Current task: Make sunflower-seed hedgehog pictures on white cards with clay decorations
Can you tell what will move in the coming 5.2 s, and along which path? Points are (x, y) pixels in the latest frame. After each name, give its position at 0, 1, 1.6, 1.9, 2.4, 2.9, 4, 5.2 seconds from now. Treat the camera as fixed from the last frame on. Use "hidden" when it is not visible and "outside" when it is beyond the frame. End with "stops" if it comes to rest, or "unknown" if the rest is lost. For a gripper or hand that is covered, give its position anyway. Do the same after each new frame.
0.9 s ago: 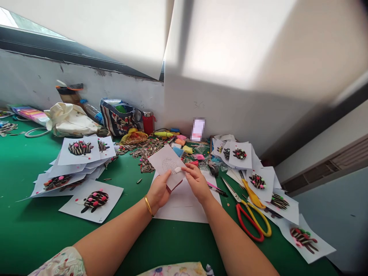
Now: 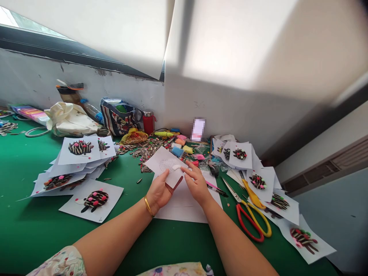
small white clay piece: (177, 167) (178, 168) (181, 171) (182, 171) (182, 172) (179, 169) stops

